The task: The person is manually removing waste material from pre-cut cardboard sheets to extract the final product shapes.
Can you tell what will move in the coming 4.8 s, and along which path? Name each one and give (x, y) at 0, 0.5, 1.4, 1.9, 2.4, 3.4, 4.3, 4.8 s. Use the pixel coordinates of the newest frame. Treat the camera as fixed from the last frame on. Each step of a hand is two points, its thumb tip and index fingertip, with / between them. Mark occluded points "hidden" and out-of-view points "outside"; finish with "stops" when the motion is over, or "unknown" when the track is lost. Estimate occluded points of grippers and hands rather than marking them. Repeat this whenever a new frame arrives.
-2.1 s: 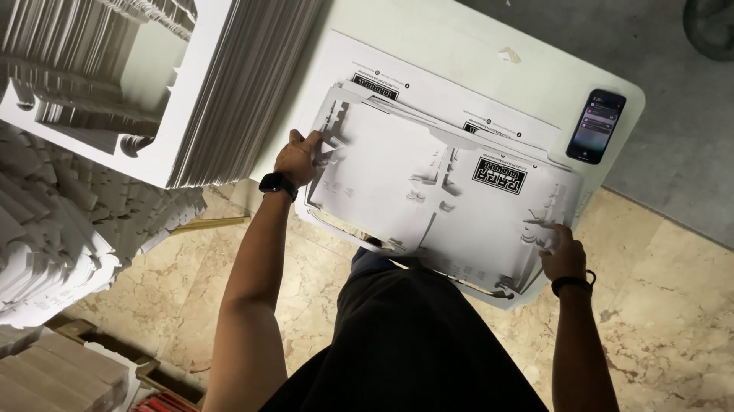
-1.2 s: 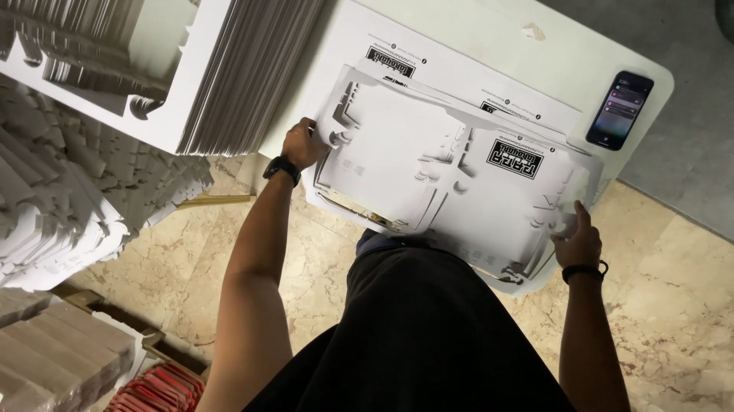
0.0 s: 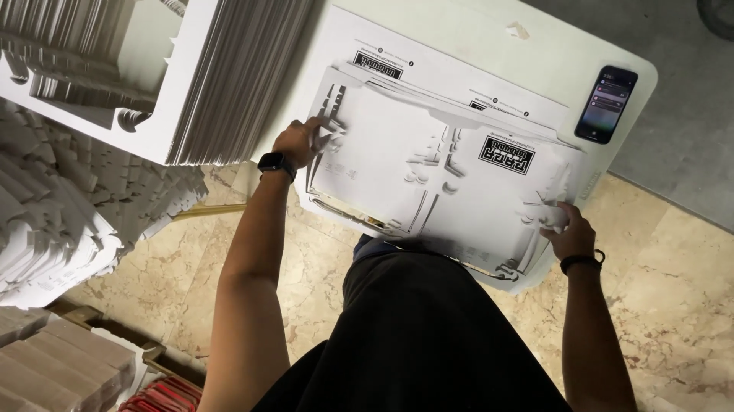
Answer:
bunch of white cardboard waste frames: (436, 177) (440, 173) (436, 174) (436, 174) (444, 177) (467, 178) (467, 180) (454, 176)
left hand: (327, 145)/(324, 126) (324, 146)/(331, 124) (346, 169)/(357, 145) (346, 168)/(359, 139) (328, 171)/(337, 134) (325, 166)/(352, 144) (284, 143)/(318, 116) (308, 151)/(333, 127)
right hand: (542, 230)/(559, 204) (544, 236)/(565, 211) (535, 235)/(555, 212) (539, 238)/(558, 212) (541, 238)/(557, 209) (569, 268)/(582, 240) (552, 240)/(558, 212) (559, 244)/(560, 216)

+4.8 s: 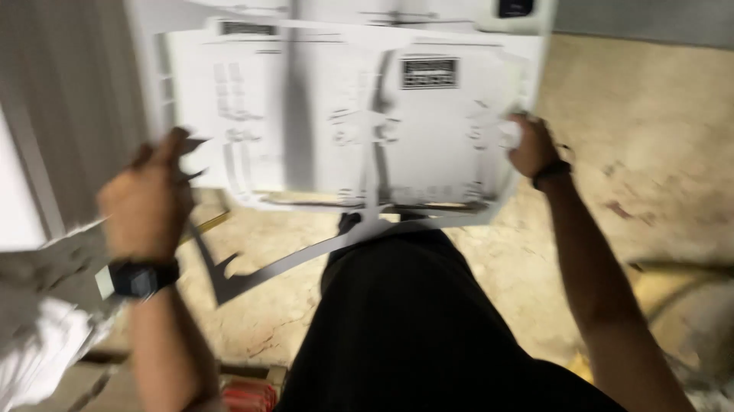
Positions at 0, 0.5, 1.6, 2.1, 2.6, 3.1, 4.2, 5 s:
bunch of white cardboard waste frames: (367, 126) (366, 129) (392, 141) (405, 172) (392, 137) (365, 139) (355, 129) (351, 132)
left hand: (178, 172)/(191, 134) (232, 129)/(228, 118) (279, 149)/(273, 132) (173, 185)/(181, 152) (114, 167)/(125, 135) (183, 162)/(195, 119) (229, 148)/(231, 116) (215, 151)/(213, 125)
right hand: (517, 148)/(509, 117) (512, 147)/(512, 109) (549, 171)/(556, 133) (599, 192)/(621, 144) (496, 155)/(494, 120) (482, 158)/(483, 127) stops

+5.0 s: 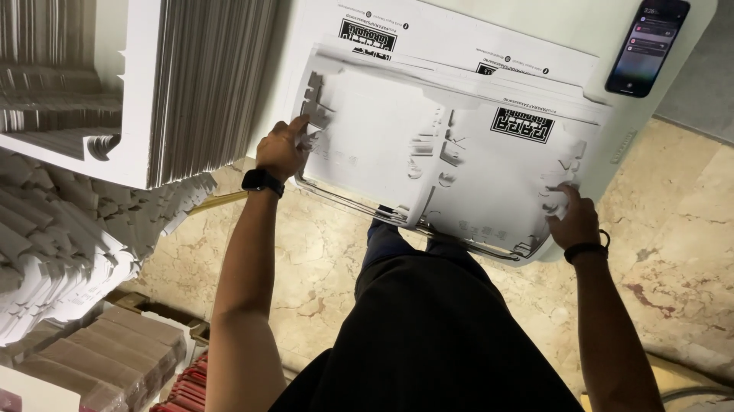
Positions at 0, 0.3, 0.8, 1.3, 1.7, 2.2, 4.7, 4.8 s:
bunch of white cardboard waste frames: (434, 158) (429, 159) (481, 160) (491, 149) (514, 162) (476, 142) (544, 129) (524, 152)
left hand: (304, 140)/(309, 115) (290, 138)/(300, 127) (308, 144)/(365, 113) (327, 147)/(376, 115) (302, 178)/(360, 135) (268, 129)/(305, 91) (157, 151)/(134, 197) (200, 140)/(180, 131)
right hand: (548, 217)/(557, 188) (546, 216)/(558, 187) (561, 223)/(574, 195) (577, 229)/(595, 198) (591, 222)/(617, 191) (618, 226)/(653, 189) outside outside

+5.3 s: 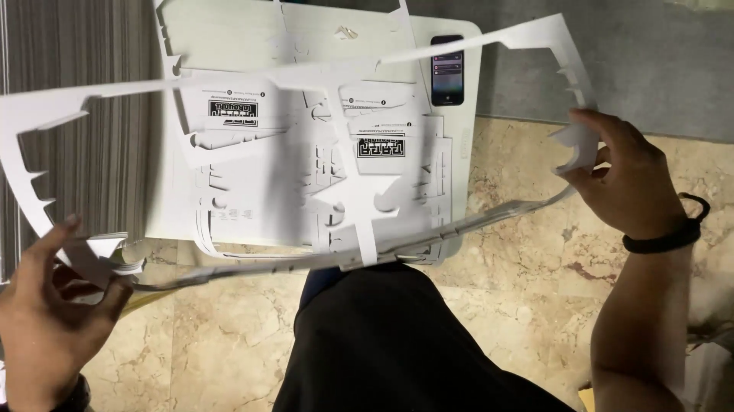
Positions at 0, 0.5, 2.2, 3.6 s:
bunch of white cardboard waste frames: (356, 189) (371, 221) outside outside
left hand: (132, 288)/(74, 220) (162, 310)/(128, 267) outside outside
right hand: (561, 173)/(575, 114) (556, 186)/(557, 140) outside outside

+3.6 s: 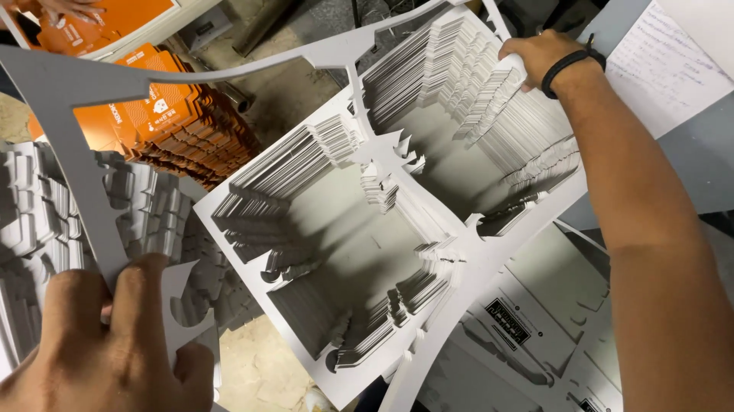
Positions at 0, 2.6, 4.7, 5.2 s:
bunch of white cardboard waste frames: (388, 158) (415, 143) (407, 164) hidden
left hand: (175, 354)/(159, 264) (191, 271)/(174, 259) (299, 291)/(273, 256) (312, 329)/(281, 294)

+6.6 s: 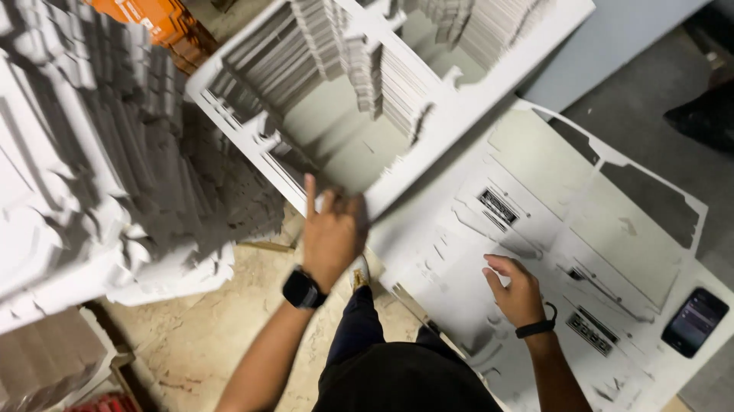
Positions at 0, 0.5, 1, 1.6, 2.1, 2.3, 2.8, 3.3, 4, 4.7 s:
bunch of white cardboard waste frames: (422, 63) (363, 19) (350, 18) (344, 17) (353, 16) (358, 18) (398, 41) (387, 81) (380, 76) (374, 71)
left hand: (369, 227)/(359, 200) (351, 211)/(352, 194) (370, 232)/(356, 176) (283, 173)/(275, 149) (268, 153)/(263, 139) (261, 140)/(256, 124) (272, 56)/(268, 39) outside outside outside
right hand: (486, 269)/(488, 257) (373, 36)/(374, 0) (362, 16)/outside (353, 23)/(339, 4) (349, 21)/(339, 6) (351, 19)/(339, 6) (348, 21)/(335, 8) (351, 13)/(334, 16) (355, 5)/(329, 10) (347, 8)/outside

